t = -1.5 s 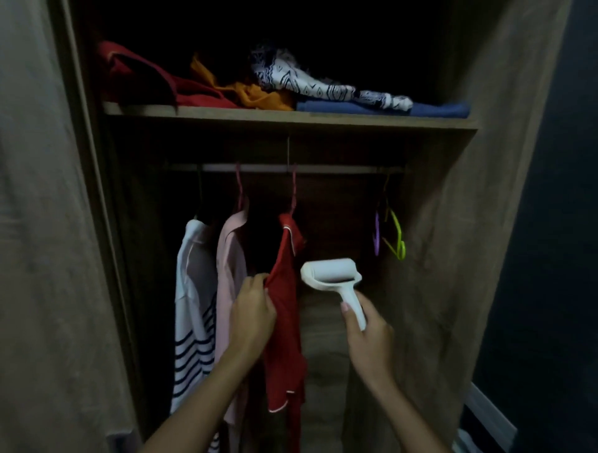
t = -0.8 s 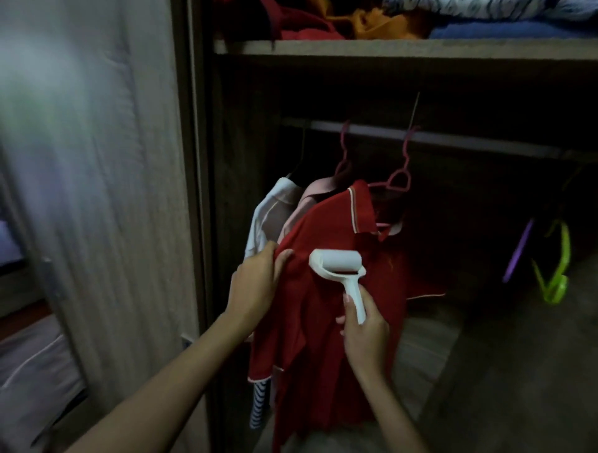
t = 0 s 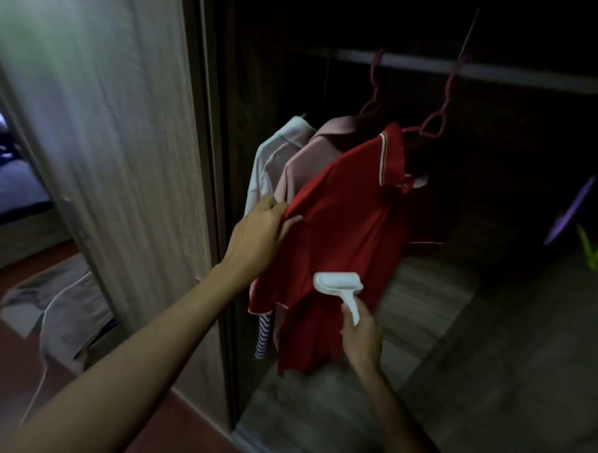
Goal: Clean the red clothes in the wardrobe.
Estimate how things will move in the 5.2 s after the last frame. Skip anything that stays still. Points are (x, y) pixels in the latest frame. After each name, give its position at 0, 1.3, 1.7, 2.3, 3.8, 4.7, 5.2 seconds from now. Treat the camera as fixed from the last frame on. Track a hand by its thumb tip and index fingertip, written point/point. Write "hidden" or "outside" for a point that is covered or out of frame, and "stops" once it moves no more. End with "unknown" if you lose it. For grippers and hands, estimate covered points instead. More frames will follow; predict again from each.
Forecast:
white lint roller: (340, 286) (325, 314) (367, 271) (380, 267) (444, 201) (406, 259) (397, 273)
red polo shirt with white trim on a pink hanger: (332, 243) (366, 231) (354, 230) (384, 237) (404, 236) (395, 227) (394, 225)
left hand: (300, 215)/(285, 215) (288, 242)/(266, 249) (259, 256)/(256, 238) (310, 222)/(298, 211) (336, 203)/(357, 163) (361, 207)/(344, 185) unknown
right hand: (347, 306)/(349, 292) (332, 333)/(335, 317) (374, 295)/(380, 282) (385, 287)/(387, 274) (445, 221)/(445, 216) (405, 279)/(407, 273) unknown

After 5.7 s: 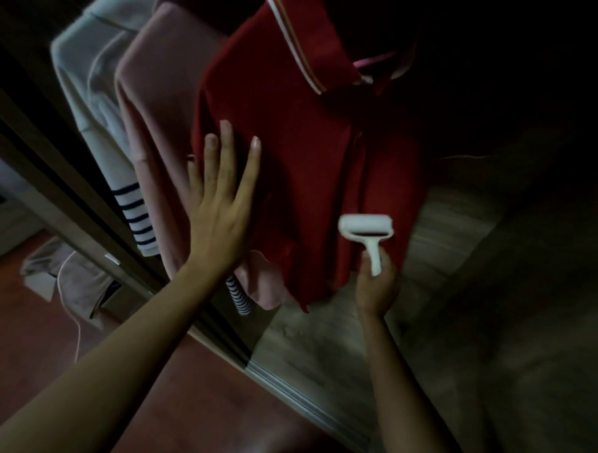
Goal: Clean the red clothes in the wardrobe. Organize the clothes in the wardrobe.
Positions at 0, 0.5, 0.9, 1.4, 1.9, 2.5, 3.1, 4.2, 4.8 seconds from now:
white lint roller: (367, 232) (363, 260) (350, 286) (313, 431) hidden hidden hidden hidden hidden
red polo shirt with white trim on a pink hanger: (318, 154) (308, 171) (262, 186) (313, 46) stops
left hand: (261, 192)/(238, 133) (276, 218)/(266, 168) (272, 264)/(275, 223) (245, 380)/(262, 334) outside unknown
right hand: (367, 255)/(376, 247) (365, 277)/(370, 273) (344, 318)/(355, 313) outside unknown

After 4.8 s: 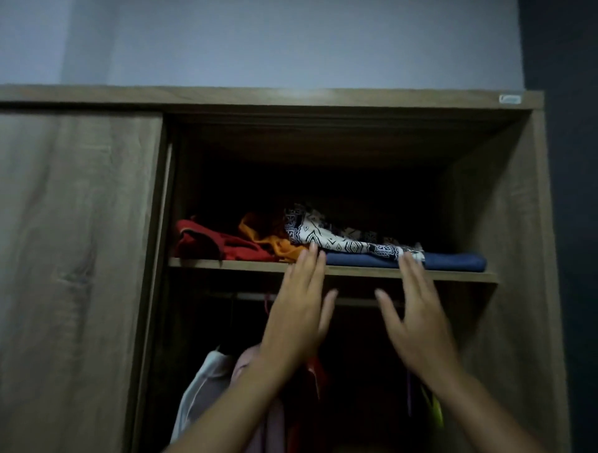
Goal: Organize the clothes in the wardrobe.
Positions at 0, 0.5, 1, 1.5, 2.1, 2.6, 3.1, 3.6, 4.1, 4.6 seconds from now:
black and white patterned garment: (346, 241) (352, 240) (359, 237) (390, 233) (381, 246) (382, 251) (404, 279) stops
orange shirt: (273, 243) (273, 243) (273, 243) (273, 243) (273, 243) (273, 243) (299, 240) (292, 233) (291, 199) (296, 279)
left hand: (335, 289)/(322, 248) (331, 241)/(334, 227) (327, 236)/(331, 232) (367, 239)/(372, 231) (366, 228)/(355, 235) (376, 238)/(363, 242) (317, 263)/(292, 231) (287, 227)/(292, 206) (290, 210)/(258, 159) (309, 244)/(316, 242)
right hand: (375, 289)/(398, 248) (369, 242)/(368, 246) (381, 248)/(366, 223) (420, 228)/(416, 226) (384, 221)/(382, 228) (385, 240)/(386, 249) (320, 239)/(330, 200) (298, 245)/(303, 223) (323, 177)/(337, 150) (367, 266)/(395, 242)

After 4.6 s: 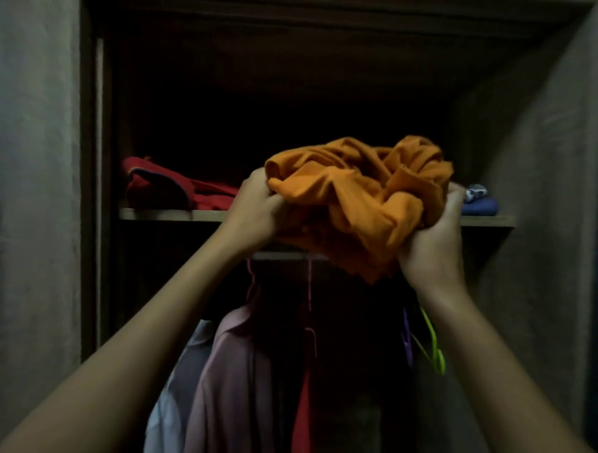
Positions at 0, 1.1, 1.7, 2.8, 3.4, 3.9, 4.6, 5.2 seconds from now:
orange shirt: (360, 196) outside outside outside outside outside outside outside
purple hanger: (406, 336) (406, 336) (406, 336) hidden (399, 337) outside outside outside
left hand: (311, 182)/(320, 179) (398, 389)/(397, 414) outside (344, 391)/(339, 397) (322, 387)/(310, 403) (338, 430)/(321, 434) outside outside
right hand: (385, 208)/(426, 175) outside/(370, 423) (372, 414)/(367, 414) (389, 325)/(402, 304) (408, 301)/(402, 301) outside outside outside

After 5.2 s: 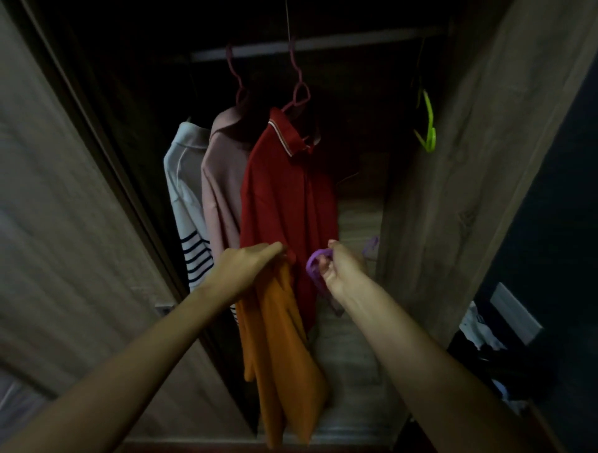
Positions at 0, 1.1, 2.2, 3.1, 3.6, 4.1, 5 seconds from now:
orange shirt: (278, 346) (258, 349) (319, 321) (317, 321) (326, 324) (334, 321) (351, 174)
purple hanger: (327, 266) (289, 255) (359, 241) (355, 233) (357, 236) (362, 221) (349, 70)
left hand: (270, 260)/(282, 249) (259, 279)/(274, 271) (295, 237)/(301, 247) (317, 246)/(310, 242) (312, 262)/(302, 263) (324, 238)/(309, 230) (303, 149)/(286, 110)
right hand: (326, 244)/(329, 244) (307, 218)/(305, 221) (310, 233)/(323, 243) (320, 237)/(309, 230) (341, 234)/(338, 231) (349, 223)/(345, 224) (344, 76)/(344, 71)

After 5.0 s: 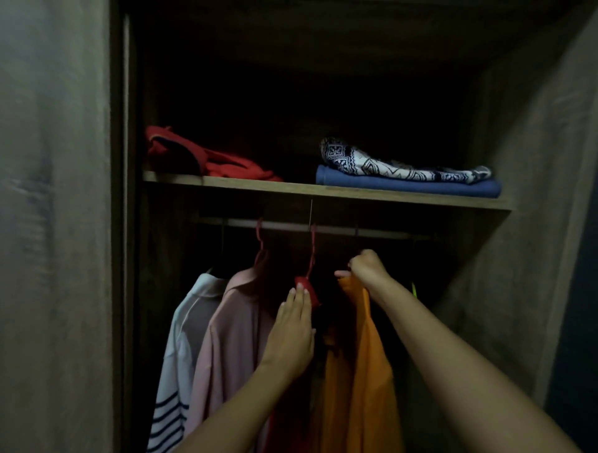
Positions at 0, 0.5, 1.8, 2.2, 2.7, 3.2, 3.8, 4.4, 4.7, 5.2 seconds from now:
orange shirt: (363, 374) (332, 362) (336, 437) stops
red polo shirt with yellow and blue trim: (201, 159) (201, 159) (219, 161) (226, 146) (243, 262) outside (293, 451) outside outside outside
left hand: (312, 322)/(301, 284) (285, 331)/(296, 285) (221, 162)/(189, 126) (232, 150)/(230, 147) (225, 273)/(223, 245) (245, 317)/(254, 324) (242, 371)/(242, 362) (255, 393)/(292, 398) (227, 389)/(248, 414) (195, 390)/(239, 384)
right hand: (353, 263)/(352, 256) (331, 266)/(326, 275) (238, 163)/(245, 139) (230, 172)/(227, 140) (242, 272)/(240, 293) (270, 341)/(256, 344) (310, 330)/(293, 350) (294, 398)/(279, 380) outside (271, 448)/outside

